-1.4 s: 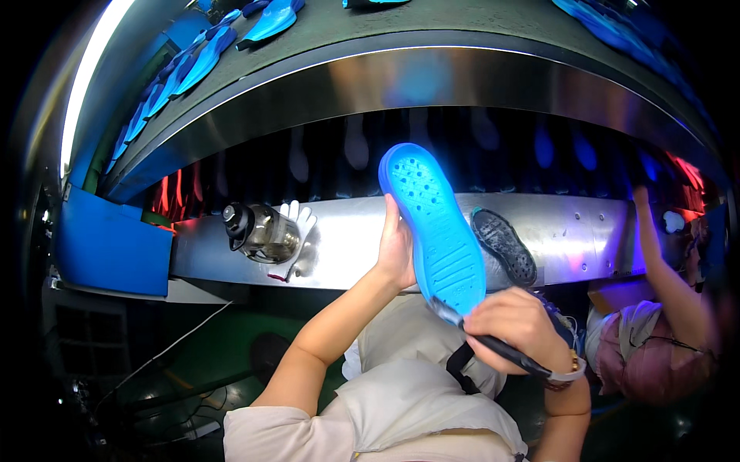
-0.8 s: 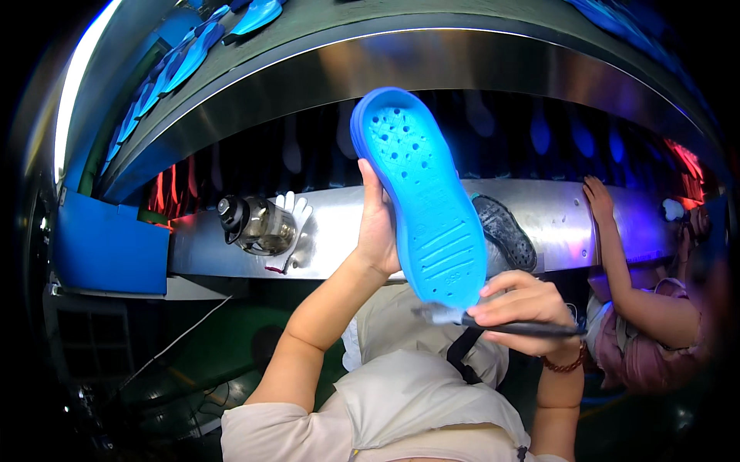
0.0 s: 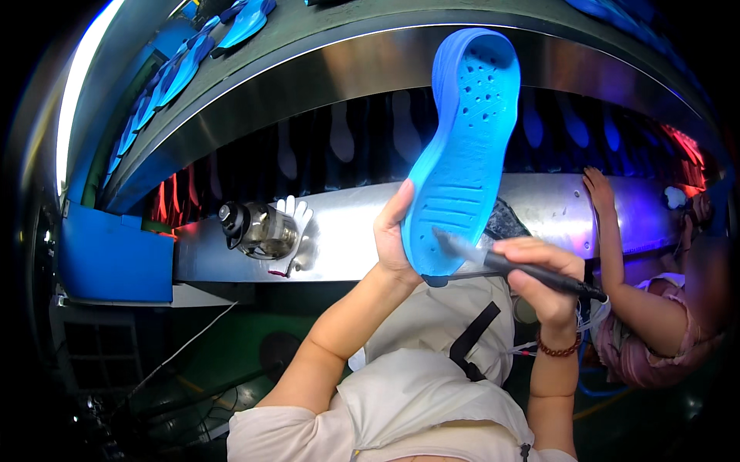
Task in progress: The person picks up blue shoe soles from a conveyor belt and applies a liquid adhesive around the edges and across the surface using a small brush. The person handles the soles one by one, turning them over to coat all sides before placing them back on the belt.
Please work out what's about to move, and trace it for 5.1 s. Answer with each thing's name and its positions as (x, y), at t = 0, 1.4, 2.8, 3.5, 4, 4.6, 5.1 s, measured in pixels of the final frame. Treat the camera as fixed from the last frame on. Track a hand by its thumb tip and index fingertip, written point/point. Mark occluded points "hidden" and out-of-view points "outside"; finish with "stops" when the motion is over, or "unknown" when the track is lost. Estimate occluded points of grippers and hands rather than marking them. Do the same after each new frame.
black-handled glue brush: (509, 264) (511, 253) (523, 259) (525, 253) (523, 250) (532, 251) (532, 257)
blue shoe sole: (465, 156) (478, 234) outside stops
left hand: (407, 179)/(458, 171) (437, 220)/(467, 226) (230, 199)/(201, 198) (237, 208)/(233, 205) (238, 207)/(236, 202) stops
right hand: (499, 288)/(496, 267) (515, 260)/(505, 246) (525, 255)/(515, 248) (529, 250)/(520, 242) (527, 249)/(519, 241) (533, 247)/(528, 239) (531, 251)/(526, 244)

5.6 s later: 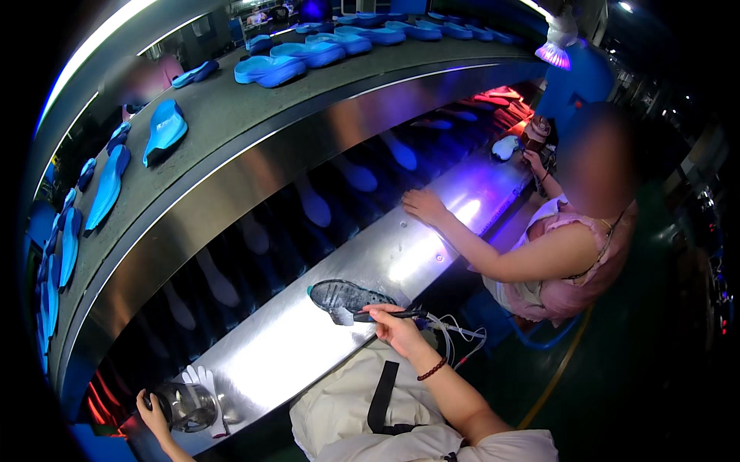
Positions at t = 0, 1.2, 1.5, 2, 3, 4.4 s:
black-handled glue brush: (376, 315) (383, 310) (390, 306) (389, 307) (398, 291) (334, 370)
blue shoe sole: (269, 70) (269, 70) (269, 70) (269, 70) (226, 201) (311, 344)
left hand: (150, 395)/(142, 389) (148, 388)/(149, 388) (153, 390)/(153, 390) (146, 308)/(128, 289) (229, 308)/(235, 265) (258, 346)/(302, 318)
right hand: (373, 313)/(366, 310) (390, 301)/(380, 298) (397, 296)/(387, 294) (380, 300)/(376, 296) (397, 295)/(392, 282) (329, 371)/(316, 364)

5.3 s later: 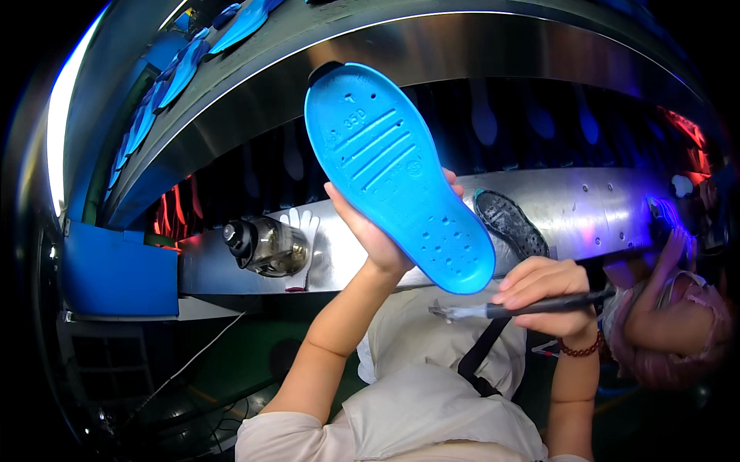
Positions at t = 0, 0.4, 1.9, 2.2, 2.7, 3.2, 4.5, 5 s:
black-handled glue brush: (520, 307) (522, 263) (529, 302) (493, 288) (509, 325) (517, 277) (542, 306) (573, 268)
blue shoe sole: (397, 179) (427, 161) (425, 224) (442, 229) (414, 221) (436, 171) (502, 258) (482, 254)
left hand: (320, 187)/(426, 152) (357, 178)/(449, 154) (361, 192)/(432, 192) (394, 193)/(462, 192) (349, 189)/(437, 170) (373, 195)/(449, 175) (484, 220)/(496, 246) (452, 222)/(458, 241)
right hand: (513, 306)/(509, 289) (526, 273)/(517, 254) (526, 315)/(523, 292) (482, 281)/(480, 270) (496, 318)/(491, 301) (514, 300)/(512, 276) (531, 314)/(513, 307) (552, 290)/(542, 275)

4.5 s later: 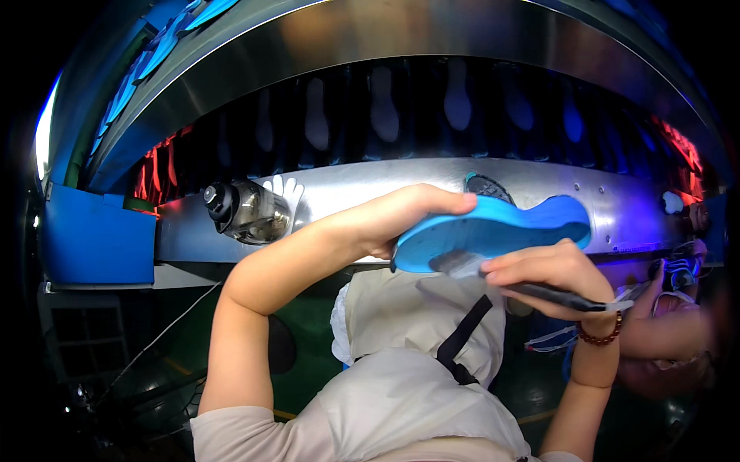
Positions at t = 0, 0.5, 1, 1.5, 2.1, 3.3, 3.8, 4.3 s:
black-handled glue brush: (526, 286) (557, 252) (520, 202) (497, 173) (511, 173) (501, 234) (499, 252) (577, 235)
blue shoe sole: (491, 233) (464, 230) (478, 195) (454, 199) (444, 199) (428, 191) (446, 188) outside
left hand: (474, 196)/(482, 224) (442, 195)/(444, 216) (457, 189)/(465, 203) (446, 187)/(457, 201) (419, 194)/(434, 205) (387, 183)/(424, 188) (402, 183)/(437, 190) outside
right hand: (514, 293)/(497, 285) (535, 272)/(526, 256) (488, 195)/(489, 209) (472, 160)/(474, 185) (506, 150)/(501, 171) (520, 216)/(493, 217) (512, 237)/(493, 234) (608, 243)/(587, 220)

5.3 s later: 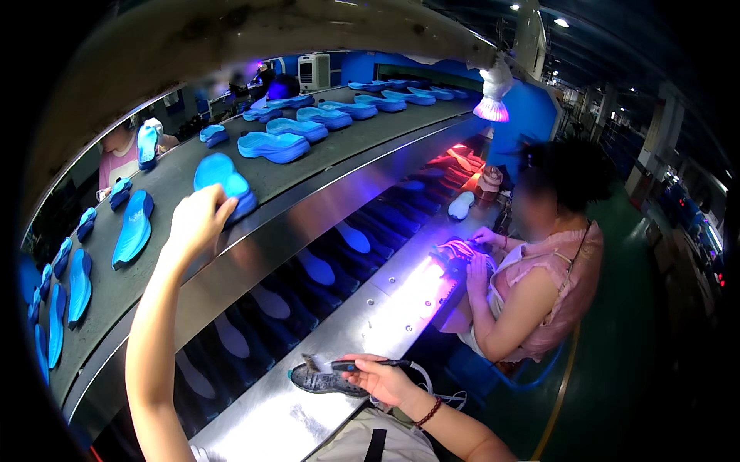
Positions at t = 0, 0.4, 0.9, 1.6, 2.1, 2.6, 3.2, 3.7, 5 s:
black-handled glue brush: (353, 365) (372, 346) (300, 397) (323, 455) (300, 398) (295, 392) outside outside outside
blue shoe sole: (224, 185) (197, 296) (289, 433) (270, 446) (289, 443) (293, 457) (279, 460) (262, 444) (296, 444)
left hand: (230, 202)/(219, 206) (210, 385)/(213, 354) (249, 436)/(291, 413) (236, 453)/(266, 426) (257, 440)/(286, 414) (253, 448)/(277, 413) outside/(269, 433) outside/(269, 428) (266, 457)/(294, 441)
right hand: (359, 362)/(345, 356) (371, 349)/(364, 339) (303, 397)/(295, 391) (322, 461)/(308, 457) (305, 397)/(296, 391) (299, 392)/(291, 383) outside/(294, 454) outside outside

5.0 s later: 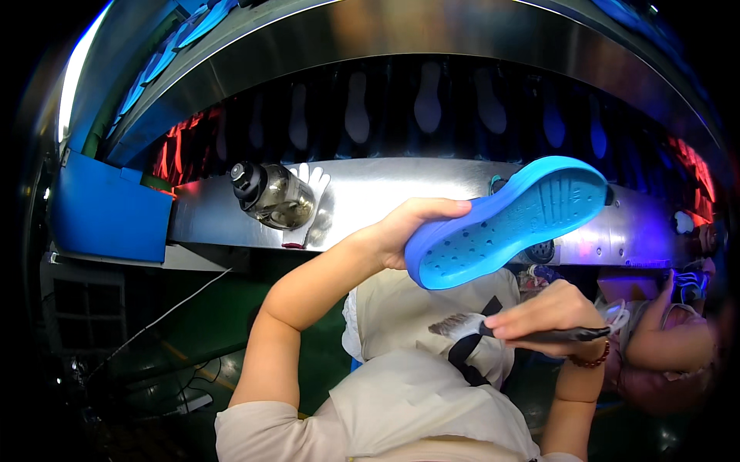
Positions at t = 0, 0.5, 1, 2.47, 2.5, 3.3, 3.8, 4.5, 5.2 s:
black-handled glue brush: (517, 331) (534, 308) (534, 278) (506, 290) (504, 293) (533, 272) (562, 304) (558, 221) (576, 252)
blue shoe sole: (506, 224) (473, 245) (436, 207) (467, 163) (466, 163) (514, 183) (494, 256) (489, 217) outside
left hand: (469, 207)/(494, 223) (439, 204)/(466, 228) (395, 162)/(458, 169) (409, 187)/(466, 176) (411, 184)/(467, 174) (451, 158)/(497, 175) (492, 215)/(488, 244) (459, 186)/(485, 207) outside
right hand: (512, 332)/(506, 318) (527, 312)/(522, 299) (528, 288)/(529, 267) (501, 300)/(501, 280) (503, 301)/(503, 281) (517, 299)/(512, 278) (543, 307)/(531, 294) (556, 214)/(553, 205) (588, 252)/(577, 240)

